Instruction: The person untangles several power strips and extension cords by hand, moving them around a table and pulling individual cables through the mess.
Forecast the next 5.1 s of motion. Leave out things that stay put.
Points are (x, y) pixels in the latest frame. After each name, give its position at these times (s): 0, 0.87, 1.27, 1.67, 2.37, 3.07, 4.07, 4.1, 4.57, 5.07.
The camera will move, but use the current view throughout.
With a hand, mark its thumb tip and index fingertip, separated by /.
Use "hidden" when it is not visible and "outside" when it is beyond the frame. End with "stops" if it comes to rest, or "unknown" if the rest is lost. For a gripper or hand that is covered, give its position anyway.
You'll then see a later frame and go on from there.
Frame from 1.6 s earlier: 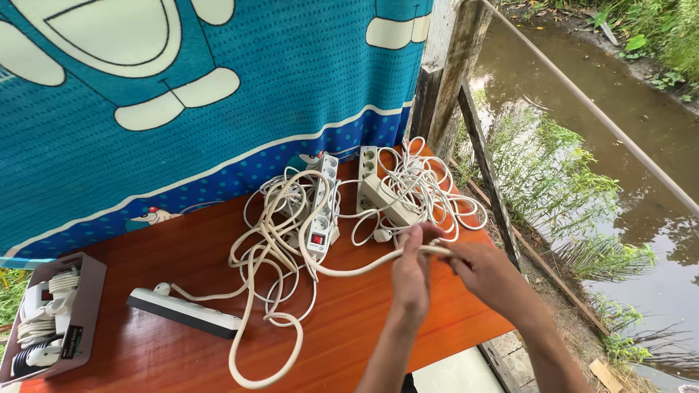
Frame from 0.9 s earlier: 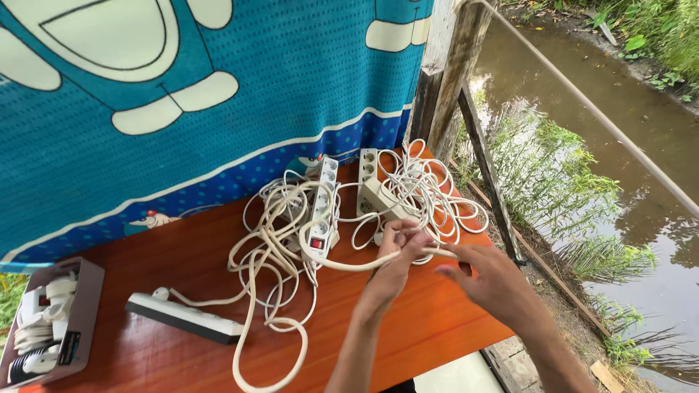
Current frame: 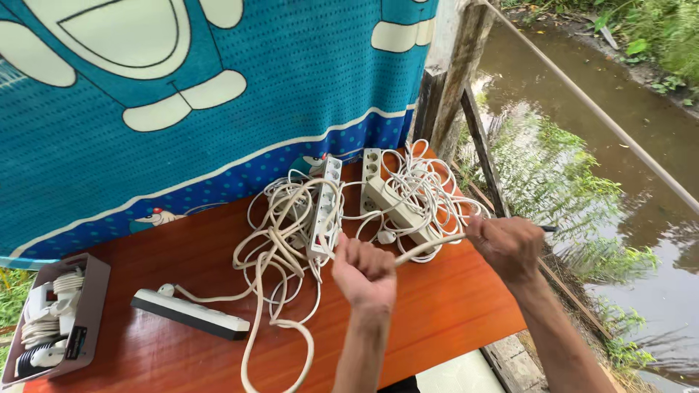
thick cream extension cord: (325, 242) (330, 208) (329, 209) (325, 212) (308, 215) (304, 232) (327, 235) (326, 234) (320, 250) (323, 238)
left hand: (337, 236)/(351, 267) (312, 218)/(342, 243) (306, 222)/(342, 233) (318, 227)/(353, 245) (307, 234)/(349, 246) (312, 233)/(347, 254) (380, 205)/(392, 235) (383, 207)/(393, 237) (364, 211)/(383, 239) (353, 206)/(370, 234)
right hand: (470, 215)/(485, 238) (429, 258)/(449, 270) (438, 262)/(452, 276) (399, 252)/(405, 261) (393, 240)/(392, 253) (402, 254)/(418, 247) (437, 231)/(449, 234) (438, 229)/(447, 231) (422, 211)/(432, 223) (423, 218)/(428, 227)

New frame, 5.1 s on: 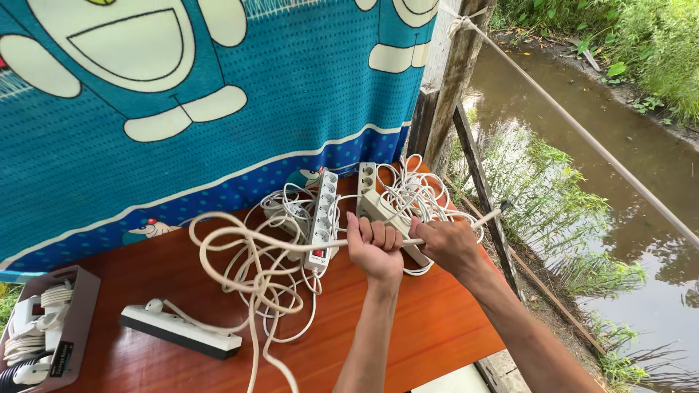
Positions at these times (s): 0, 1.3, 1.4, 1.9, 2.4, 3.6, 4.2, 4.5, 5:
thick cream extension cord: (317, 246) (312, 247) (313, 251) (323, 242) (334, 242) (365, 252) (359, 254) (357, 266) (343, 251)
left hand: (347, 214)/(364, 241) (370, 235)/(379, 248) (366, 238)/(379, 257) (351, 241)/(371, 262) (359, 263)/(368, 271) (352, 246)/(369, 266) (357, 261)/(351, 280) (352, 274)/(352, 291) (337, 258)/(334, 279)
right hand: (416, 226)/(421, 235) (412, 234)/(408, 226) (414, 235)/(411, 224) (425, 234)/(425, 223) (397, 246)/(396, 240) (416, 227)/(418, 217) (429, 211)/(432, 201) (436, 214)/(439, 202) (430, 206)/(429, 203)

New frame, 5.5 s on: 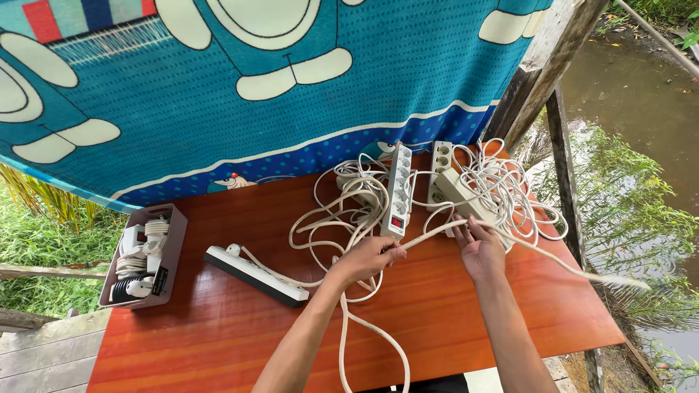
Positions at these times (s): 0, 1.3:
thick cream extension cord: (410, 245) (410, 217)
left hand: (405, 251)/(404, 258) (394, 232)/(390, 227)
right hand: (473, 220)/(476, 215) (464, 249)/(458, 252)

